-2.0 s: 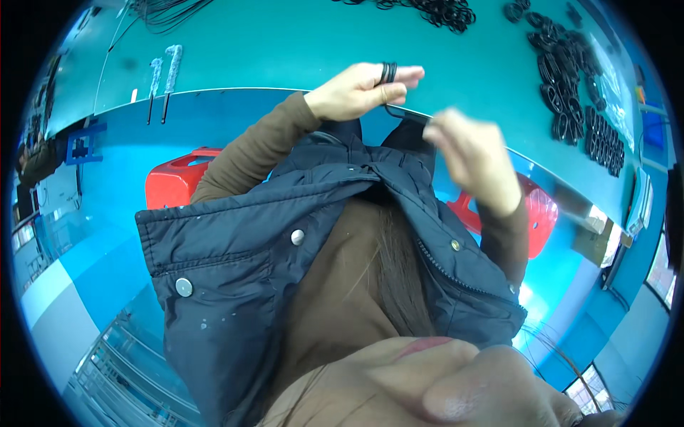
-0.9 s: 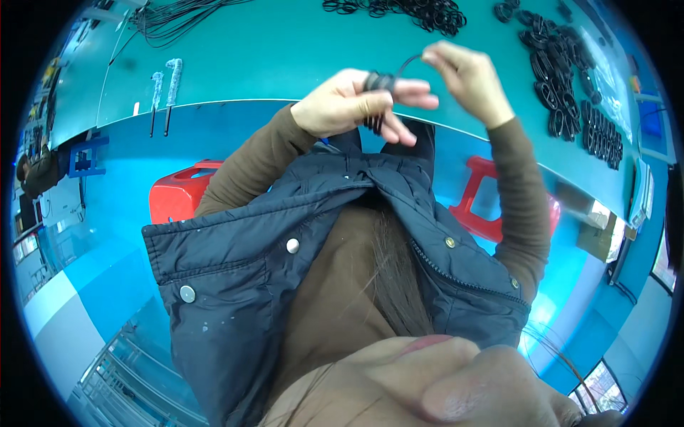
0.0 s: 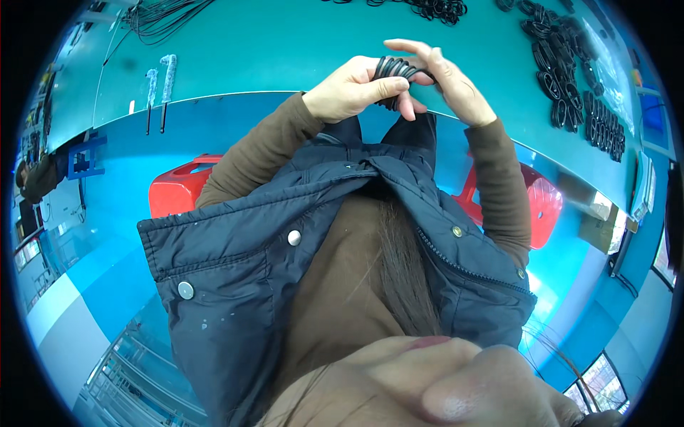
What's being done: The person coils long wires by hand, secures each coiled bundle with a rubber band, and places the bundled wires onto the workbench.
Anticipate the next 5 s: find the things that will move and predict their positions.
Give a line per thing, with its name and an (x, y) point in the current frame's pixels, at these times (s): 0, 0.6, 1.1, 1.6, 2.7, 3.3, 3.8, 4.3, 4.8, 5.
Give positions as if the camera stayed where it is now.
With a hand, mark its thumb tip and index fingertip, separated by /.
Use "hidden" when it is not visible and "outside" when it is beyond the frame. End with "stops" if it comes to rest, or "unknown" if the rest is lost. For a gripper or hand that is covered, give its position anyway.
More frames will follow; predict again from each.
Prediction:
black wire: (392, 75) (408, 79) (399, 81) (408, 77) (415, 78) (417, 76) (403, 81) (400, 86) stops
left hand: (405, 84)/(425, 84) (421, 98)/(427, 109) (416, 97)/(418, 106) (410, 101)/(418, 107) (410, 78)/(412, 75) (417, 108)/(421, 109) (409, 102)/(416, 107) (408, 104)/(414, 115) (411, 113)/(413, 118) (408, 114)/(414, 115)
right hand: (437, 51)/(392, 47) (433, 75)/(381, 49) (406, 78)/(408, 36) (395, 82)/(392, 42) (411, 52)/(402, 54) (397, 69)/(390, 55) (401, 76)/(391, 47) (407, 78)/(394, 52) (393, 79)/(387, 50) (388, 79)/(379, 54)

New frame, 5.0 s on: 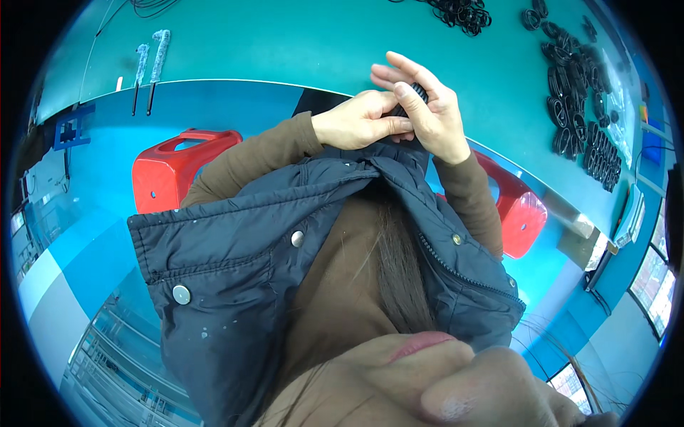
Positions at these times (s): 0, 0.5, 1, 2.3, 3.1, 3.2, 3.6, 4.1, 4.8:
black wire: (413, 97) (384, 46) outside (405, 22) (423, 37) (422, 34) (416, 32) (433, 54) (425, 40)
black rubber band: hidden hidden outside (404, 72) (425, 49) (429, 54) (415, 38) (432, 56) (425, 39)
left hand: (412, 125)/(418, 125) (392, 67)/(398, 72) outside (410, 41)/(404, 43) (425, 68)/(442, 65) (426, 64)/(440, 65) (424, 54)/(433, 68) (420, 52)/(442, 61) (416, 62)/(424, 85)
right hand: (398, 86)/(392, 56) outside outside (414, 86)/(403, 82) (422, 76)/(415, 31) (433, 81)/(409, 29) (483, 28)/(468, 15) (435, 32)/(417, 20) (447, 45)/(441, 38)

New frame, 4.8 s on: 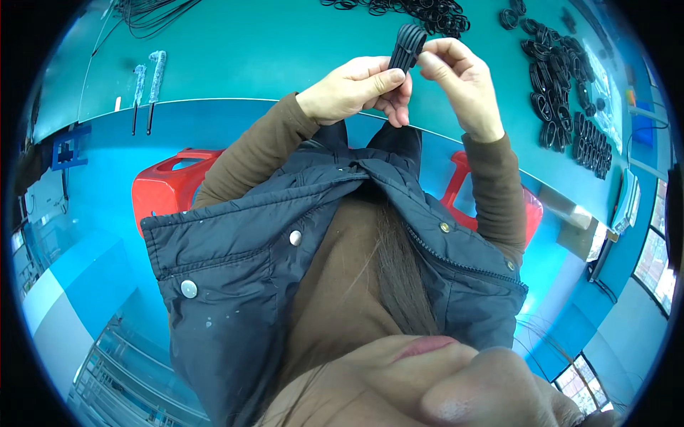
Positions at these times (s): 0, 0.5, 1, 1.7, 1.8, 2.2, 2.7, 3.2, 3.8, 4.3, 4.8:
black wire: (406, 51) (407, 56) (408, 52) (404, 56) (404, 57) (408, 62) (429, 72) (479, 106) (491, 133) (507, 133) (519, 143)
black rubber band: (406, 50) (408, 55) (407, 48) (410, 50) (409, 52) (413, 57) (449, 79) (481, 104) (494, 131) (511, 130) (522, 141)
left hand: (399, 73)/(408, 94) (406, 77)/(411, 92) (386, 52)/(405, 82) (398, 77)/(401, 74) (397, 78)/(401, 76) (399, 87)/(401, 86) (421, 97)/(417, 83) (461, 131)/(463, 119) (472, 156)/(474, 143) (489, 151)/(490, 142) (502, 162)/(502, 150)
right hand: (427, 54)/(422, 47) (416, 55)/(419, 52) (421, 60)/(408, 50) (425, 62)/(419, 48) (421, 65)/(419, 49) (415, 64)/(419, 49) (430, 70)/(425, 59) (504, 107)/(483, 85) (513, 127)/(515, 111) (514, 143)/(506, 116) (531, 150)/(519, 128)

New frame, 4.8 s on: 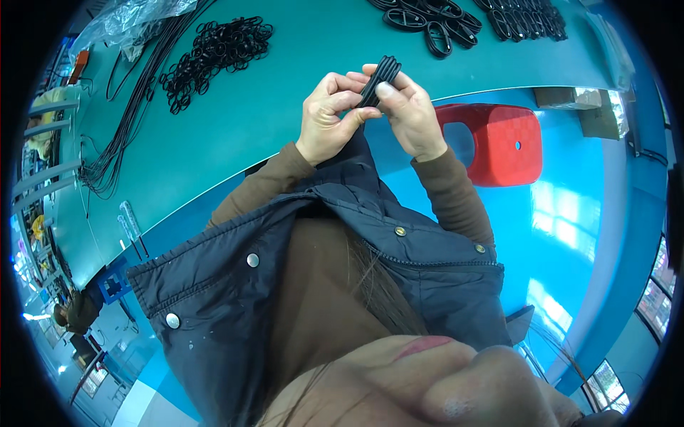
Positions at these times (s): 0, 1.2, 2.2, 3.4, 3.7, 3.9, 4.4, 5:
black wire: (378, 83) (542, 34) hidden hidden hidden hidden hidden hidden
black wire: hidden hidden hidden hidden hidden (132, 140) (191, 162) (205, 162)
left hand: (379, 116)/(371, 105) (380, 104)/(382, 84) (258, 84)/(257, 74) unknown
right hand: (386, 81)/(369, 68) (536, 40)/(539, 43) outside unknown

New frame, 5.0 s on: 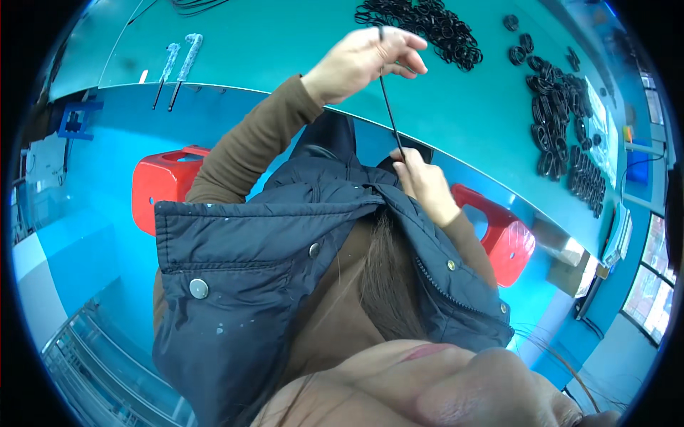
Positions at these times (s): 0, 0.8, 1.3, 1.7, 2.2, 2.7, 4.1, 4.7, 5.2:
black wire: (385, 91) (393, 83) (393, 78) (413, 138) (411, 92) (399, 80) (406, 81) (421, 97) (429, 108)
left hand: (398, 38)/(424, 46) (407, 68)/(430, 68) (409, 47)/(443, 57) (432, 130)/(451, 137) (419, 103)/(436, 89) (414, 65)/(438, 58) (414, 79)/(428, 69) (428, 107)/(443, 112) (433, 130)/(447, 126)
right hand: (396, 167)/(397, 154) (413, 175)/(414, 166) (415, 152)/(409, 144) (451, 113)/(447, 110) (438, 163)/(440, 158) (424, 163)/(420, 154) (445, 117)/(446, 114) (447, 99)/(425, 73) (446, 117)/(417, 71)

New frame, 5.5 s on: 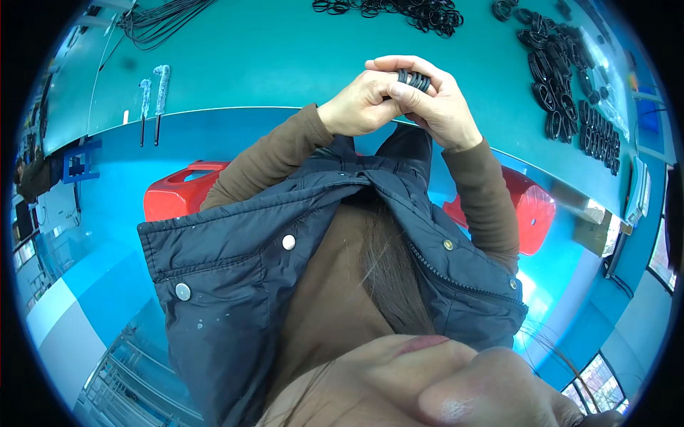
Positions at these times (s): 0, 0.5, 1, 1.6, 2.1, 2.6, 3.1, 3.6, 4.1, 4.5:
black wire: (413, 82) (410, 80) (412, 92) (396, 99) (368, 88) (314, 44) (353, 12) (366, 29) (394, 62) (366, 34)
black rubber band: hidden hidden hidden hidden hidden (375, 16) (370, 24) (388, 38) (395, 74) (379, 43)
left hand: (414, 107)/(424, 101) (414, 96)/(407, 79) (407, 127)/(414, 121) (396, 129)/(404, 124) (377, 118)/(380, 119) (323, 54)/(334, 63) (363, 27)/(371, 27) (380, 44)/(380, 54) (389, 74)/(400, 69) (382, 57)/(387, 67)
right hand: (392, 87)/(380, 69) (395, 78)/(388, 64) (392, 98)/(385, 77) (369, 95)/(361, 86) (346, 80)/(336, 82) (381, 15)/(376, 8) (372, 29)/(369, 29) (395, 54)/(378, 33) (400, 79)/(389, 43) (424, 49)/(403, 40)

